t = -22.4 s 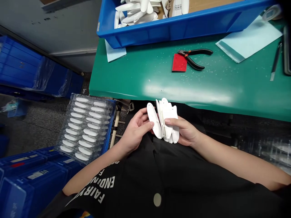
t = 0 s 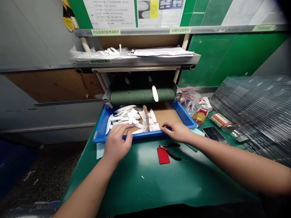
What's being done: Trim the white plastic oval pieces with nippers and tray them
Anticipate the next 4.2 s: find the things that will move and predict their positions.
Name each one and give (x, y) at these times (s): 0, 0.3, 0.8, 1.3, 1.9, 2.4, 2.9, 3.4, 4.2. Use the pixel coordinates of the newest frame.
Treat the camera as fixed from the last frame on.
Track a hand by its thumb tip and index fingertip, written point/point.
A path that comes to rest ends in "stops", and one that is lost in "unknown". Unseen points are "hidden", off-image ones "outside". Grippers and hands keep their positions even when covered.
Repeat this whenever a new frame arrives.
white plastic oval piece: (155, 93) (155, 93) (157, 93) (156, 114) (157, 117) (156, 117) (158, 117) (135, 133) (134, 141)
white plastic oval piece: (153, 115) (153, 115) (153, 115) (153, 115) (153, 115) (156, 117) (159, 119) (133, 134) (133, 142)
left hand: (130, 132)/(133, 130) (138, 130)/(138, 133) (138, 130)/(138, 134) (138, 131)/(138, 136) (138, 132)/(137, 136) (138, 132)/(137, 137) (137, 132)/(138, 132) (129, 132)/(135, 125) (134, 132)/(137, 134)
right hand: (163, 128)/(163, 129) (168, 116)/(167, 116) (154, 103)/(153, 103) (158, 106)/(157, 108) (157, 109)/(158, 111) (152, 114)/(154, 111) (154, 116)/(155, 115) (131, 136)/(135, 129) (132, 142)/(132, 135)

